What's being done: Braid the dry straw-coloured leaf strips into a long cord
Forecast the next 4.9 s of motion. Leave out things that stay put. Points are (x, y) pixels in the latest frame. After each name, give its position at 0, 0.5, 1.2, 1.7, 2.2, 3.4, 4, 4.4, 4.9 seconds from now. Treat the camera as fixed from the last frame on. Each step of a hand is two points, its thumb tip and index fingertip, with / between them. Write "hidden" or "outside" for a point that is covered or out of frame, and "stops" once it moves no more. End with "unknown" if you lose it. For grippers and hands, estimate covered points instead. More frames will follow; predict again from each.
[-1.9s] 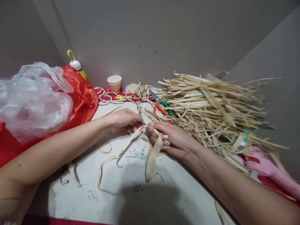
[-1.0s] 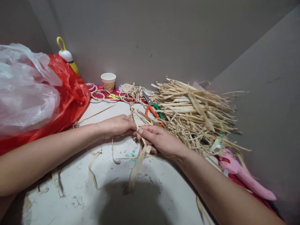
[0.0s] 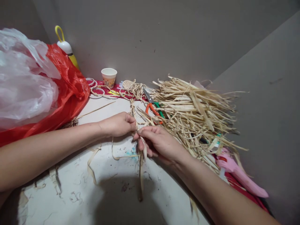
curved dry leaf strip: hidden hidden hidden hidden hidden (186, 147) (171, 163) stops
left hand: (138, 129)/(134, 135) (140, 130)/(136, 132) (142, 128)/(135, 129) (143, 128)/(134, 130) (144, 129)/(136, 131) (141, 128)/(133, 127) stops
right hand: (137, 131)/(136, 138) (138, 136)/(139, 147) (146, 127)/(150, 138) (149, 120)/(147, 119) outside/(200, 6) (207, 112)/(211, 119) (220, 90)/(215, 85) (201, 90)/(196, 90) (230, 85)/(215, 83)

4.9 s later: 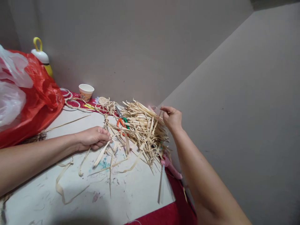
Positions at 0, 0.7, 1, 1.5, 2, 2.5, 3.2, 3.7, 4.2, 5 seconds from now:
long dry leaf strip: hidden hidden hidden hidden (148, 124) (161, 125) (133, 149) (139, 148) (140, 166) (136, 171)
right hand: (164, 113)/(158, 110) (157, 100)/(155, 99) (161, 113)/(154, 108) (152, 107)/(150, 110) (141, 109)/(142, 109) (156, 105)/(155, 108) (126, 135)/(124, 136) (129, 130)/(124, 131) (124, 150)/(126, 161) (116, 151)/(121, 161)

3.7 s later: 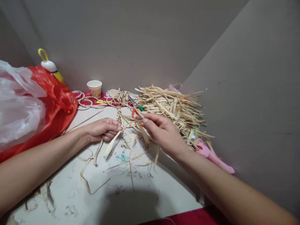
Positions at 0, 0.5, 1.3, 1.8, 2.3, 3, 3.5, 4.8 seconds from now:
long dry leaf strip: (157, 139) (161, 160) (157, 166) (157, 168) (156, 165) (158, 162) (151, 154) (145, 157)
left hand: (123, 130)/(115, 130) (125, 131)/(118, 132) (127, 133)/(121, 137) (128, 132)/(122, 137) (127, 133)/(121, 135) (127, 134)/(122, 138) (128, 135)/(122, 139) (124, 137)/(120, 142)
right hand: (141, 120)/(136, 121) (139, 143)/(143, 154) (131, 144)/(138, 155) (135, 145)/(139, 154) (132, 142)/(139, 151) (128, 139)/(126, 141) (124, 137)/(129, 146) (126, 136)/(128, 142)

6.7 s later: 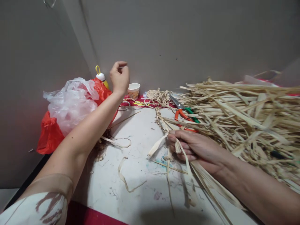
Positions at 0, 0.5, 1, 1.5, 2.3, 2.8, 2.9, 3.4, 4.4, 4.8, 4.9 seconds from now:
long dry leaf strip: (199, 175) (204, 173) (201, 172) (199, 170) (206, 172) (201, 181) (201, 182) (199, 189) (151, 167) stops
left hand: (128, 71)/(131, 69) (168, 133)/(173, 139) (168, 139)/(167, 140) (170, 134)/(166, 140) (168, 137)/(163, 143) (168, 138)/(163, 144) (169, 138)/(162, 144) (169, 140)/(161, 143) (175, 137)/(171, 144) (169, 143)/(168, 150) (167, 142)/(165, 149)
right hand: (167, 133)/(175, 141) (169, 137)/(175, 142) (167, 136)/(173, 142) (167, 137)/(173, 144) (171, 138)/(174, 142) (168, 143)/(168, 151) (167, 142)/(169, 153) (167, 144)/(169, 147) (166, 133)/(171, 144) (168, 139)/(182, 147) (169, 141)/(182, 148)

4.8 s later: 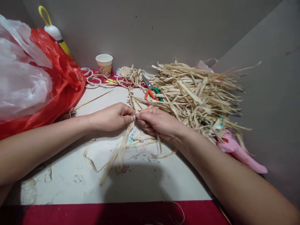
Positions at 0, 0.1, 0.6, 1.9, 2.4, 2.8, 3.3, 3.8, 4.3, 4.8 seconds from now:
long dry leaf strip: (118, 148) (118, 149) (116, 148) (111, 144) (105, 140) (107, 141) (108, 140) (110, 141) (107, 140) (107, 144)
left hand: (137, 121)/(135, 128) (135, 121)/(132, 128) (133, 121)/(131, 125) (138, 120)/(138, 122) (133, 116)/(135, 126) (136, 118)/(135, 125) (134, 120)/(134, 127) (135, 120)/(130, 127) (137, 115)/(134, 122) (138, 116)/(133, 122)
right hand: (136, 118)/(148, 124) (137, 119)/(147, 125) (135, 119)/(145, 123) (134, 115)/(139, 122) (133, 115)/(137, 125) (134, 120)/(136, 128) (136, 120)/(136, 128) (132, 129)/(130, 136) (145, 128)/(147, 137) (193, 87)/(191, 88)

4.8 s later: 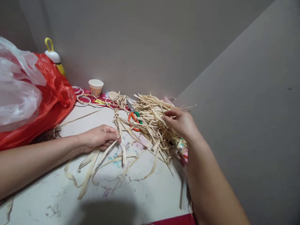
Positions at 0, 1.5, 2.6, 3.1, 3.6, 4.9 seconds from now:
thin dry leaf strip: (160, 122) (142, 149) (141, 168) (141, 167) (145, 161) (143, 163)
right hand: (163, 117)/(162, 117) (132, 134)/(135, 136) (126, 148)/(132, 153) (121, 142)/(126, 143) (123, 139)/(124, 142) (121, 140)/(129, 146)

